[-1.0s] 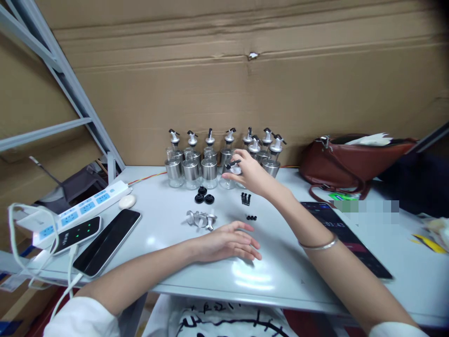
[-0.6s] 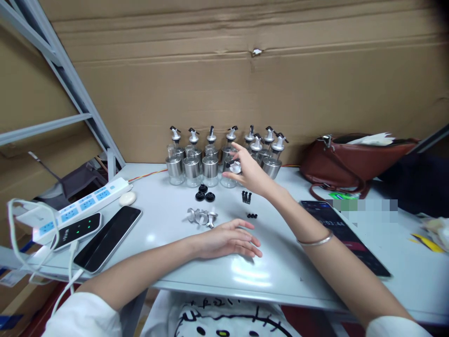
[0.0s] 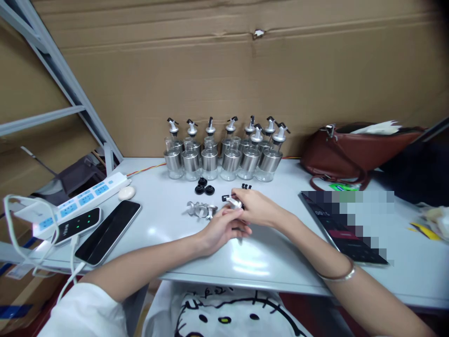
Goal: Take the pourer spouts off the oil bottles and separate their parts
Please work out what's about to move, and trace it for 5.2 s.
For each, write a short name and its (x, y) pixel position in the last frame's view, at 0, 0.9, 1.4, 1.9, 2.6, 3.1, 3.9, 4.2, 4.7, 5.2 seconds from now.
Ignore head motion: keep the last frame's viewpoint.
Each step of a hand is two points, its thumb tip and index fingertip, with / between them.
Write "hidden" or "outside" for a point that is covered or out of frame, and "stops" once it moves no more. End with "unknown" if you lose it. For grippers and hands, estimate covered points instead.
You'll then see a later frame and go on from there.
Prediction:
silver pourer spout body: (236, 203) (230, 215) (230, 227) (232, 235) (233, 237) (237, 232) (235, 222) (235, 221) stops
black spout lever: (229, 198) (228, 204) (232, 214) (233, 220) (238, 223) (255, 188) (251, 190) stops
small black spout cap: (224, 198) hidden hidden hidden hidden (241, 219) (243, 214) (244, 214) (239, 208) (241, 207)
left hand: (246, 209)/(244, 217) (245, 232)/(237, 232) (244, 251)/(233, 248) (243, 264)/(234, 252) (248, 267)/(237, 256) (254, 259)/(245, 240) (246, 242)/(246, 221) (246, 243)/(246, 221) (244, 236)/(245, 215) (242, 237)/(248, 223)
right hand: (228, 209)/(235, 207) (230, 208)/(221, 204) (232, 231)/(229, 212) (230, 234)/(234, 222) (234, 208)/(240, 223) (248, 175)/(254, 183) (261, 189)/(252, 190) (262, 189)/(255, 192) (246, 181)/(252, 192) (232, 205)/(243, 214)

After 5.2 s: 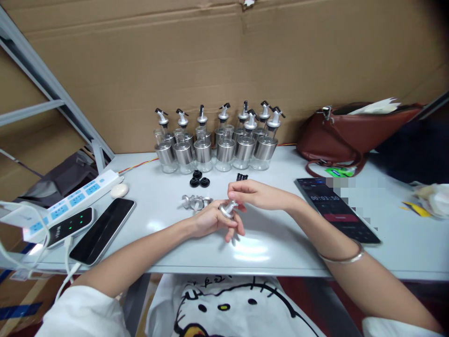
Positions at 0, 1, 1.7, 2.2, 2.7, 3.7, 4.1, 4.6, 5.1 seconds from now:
small black spout cap: (235, 198) (239, 197) hidden hidden (254, 194) (249, 193) (247, 196) (247, 196) (250, 194)
left hand: (238, 228)/(244, 214) (252, 247)/(243, 230) (247, 228)/(242, 211) (244, 223)/(240, 207) stops
right hand: (225, 196)/(237, 205) (230, 183)/(253, 193) (250, 185)/(253, 188) (258, 195)/(254, 193) (251, 195)/(260, 195) (253, 193)/(250, 195) (253, 185)/(247, 185) (253, 188)/(250, 189) (248, 199)/(260, 197)

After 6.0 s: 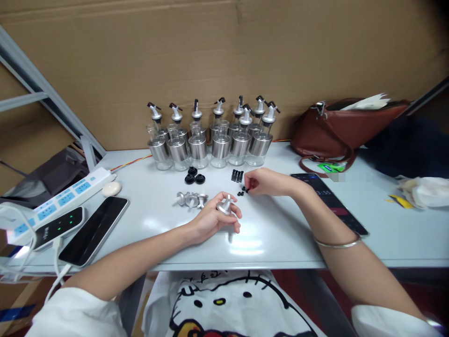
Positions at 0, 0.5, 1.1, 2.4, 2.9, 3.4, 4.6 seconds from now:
silver pourer spout body: (224, 206) (224, 205) (224, 204) (222, 192) (215, 184) (216, 186) (220, 163)
black rubber stopper: hidden hidden hidden (215, 192) (211, 184) (211, 185) (194, 168)
left hand: (239, 221)/(233, 202) (237, 224)/(232, 200) (241, 217)/(239, 220) (220, 197)/(213, 189) (211, 186)/(213, 181) (206, 183)/(211, 184) (191, 169)/(196, 165)
right hand: (253, 192)/(249, 190) (253, 192)/(246, 192) (216, 200)/(229, 206) (221, 181)/(241, 199) (219, 184)/(229, 200) (216, 194)/(223, 192) (227, 170)/(223, 173)

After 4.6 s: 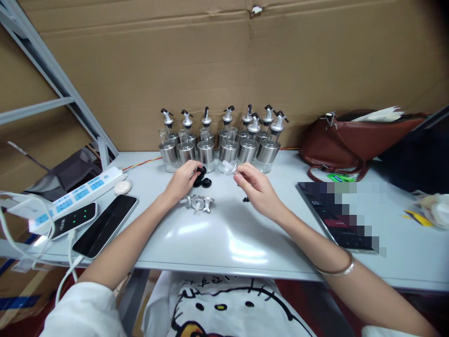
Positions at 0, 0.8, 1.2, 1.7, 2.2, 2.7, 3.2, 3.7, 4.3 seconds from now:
silver pourer spout body: (228, 168) (222, 195) (217, 206) (220, 213) (214, 212) (209, 211) (203, 210) (203, 210) hidden
glass oil bottle with steel sleeve: (247, 153) (247, 153) (247, 153) (247, 153) (247, 153) (244, 154) (259, 147) (231, 208) (229, 208)
silver pourer spout body: (254, 124) (254, 124) (254, 124) (254, 124) (254, 124) (254, 125) (291, 102) (241, 168) (239, 175)
black spout lever: (256, 116) (256, 116) (256, 116) (256, 116) (256, 116) (257, 116) (305, 85) (244, 155) (241, 162)
small black spout cap: hidden hidden hidden hidden hidden hidden (296, 81) (237, 156) (235, 163)
left hand: (198, 172)/(203, 169) (203, 178)/(213, 173) (203, 175)/(211, 170) (207, 178)/(212, 174) (222, 215)/(220, 201) (215, 203)/(219, 202) (243, 223)/(237, 191) (197, 191)/(187, 175) (205, 207)/(208, 196)
right hand: (235, 175)/(230, 177) (228, 189)/(225, 191) (223, 198)/(217, 195) (221, 223)/(216, 203) (222, 193)/(222, 191) (246, 132)/(255, 123) (277, 105)/(282, 95) (236, 175)/(231, 169) (235, 179)/(229, 176)

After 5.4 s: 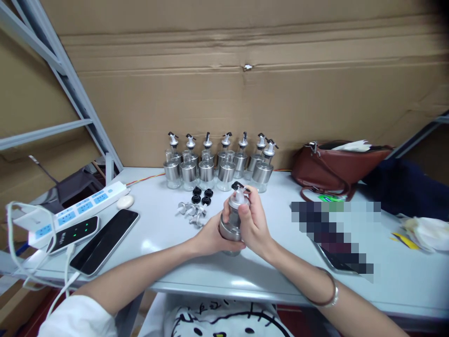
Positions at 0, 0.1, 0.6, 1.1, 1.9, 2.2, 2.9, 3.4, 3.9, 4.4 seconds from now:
glass oil bottle with steel sleeve: (231, 230) (230, 230) (231, 233) (231, 234) (235, 229) (251, 186) (242, 173) stops
silver pourer spout body: (238, 198) (237, 197) (236, 195) (238, 203) (261, 194) (289, 131) (251, 149) (226, 202) (224, 211) (223, 221)
black spout lever: (240, 186) (239, 186) (236, 183) (237, 191) (254, 179) (289, 116) (250, 142) (223, 195) (225, 202) (225, 211)
small black spout cap: (234, 186) (233, 186) (229, 183) (230, 192) (247, 181) (279, 118) (234, 174) (218, 194) (222, 199) (226, 205)
left hand: (246, 248)/(242, 219) (245, 248)/(241, 221) (244, 251)/(243, 227) (244, 255)/(245, 222) (247, 260)/(247, 220) (243, 233)/(237, 211) (238, 226)/(234, 212) (231, 210)/(228, 212) (236, 224)/(227, 216) (242, 232)/(231, 233)
right hand: (239, 201)/(232, 196) (237, 204)/(232, 196) (236, 200)/(231, 195) (239, 212)/(235, 192) (266, 203)/(257, 183) (281, 132)/(282, 136) (243, 149)/(249, 148) (220, 205)/(228, 204) (226, 207)/(227, 206) (220, 222)/(221, 209)

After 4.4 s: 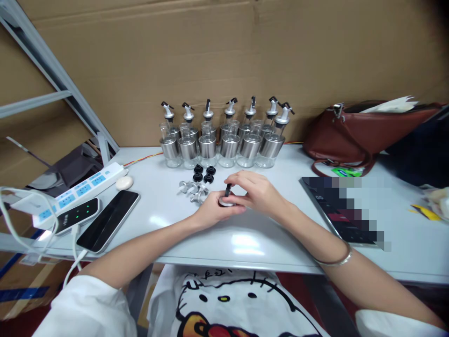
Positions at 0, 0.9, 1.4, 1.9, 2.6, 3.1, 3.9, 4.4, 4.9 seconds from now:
silver pourer spout body: (226, 199) (234, 208) (230, 201) (230, 202) (228, 197) (228, 195) stops
black spout lever: (228, 189) (241, 190) (248, 183) (253, 179) hidden hidden hidden (252, 177) (252, 177)
small black spout cap: (229, 182) (237, 194) (232, 188) (232, 189) (228, 186) (229, 184) (242, 179) (254, 184) (254, 190)
left hand: (247, 209)/(235, 210) (253, 220)/(239, 215) (250, 211)/(238, 209) (251, 211)/(239, 209) (241, 199)/(241, 213) (238, 197)/(241, 215) (250, 202)/(238, 208) stops
right hand: (223, 200)/(224, 187) (234, 174)/(239, 188) (262, 177)/(257, 179) (262, 182)/(256, 186) (233, 178)/(229, 185) (230, 182)/(230, 190) (240, 173)/(244, 178) (253, 185)/(257, 183) (261, 197)/(252, 193)

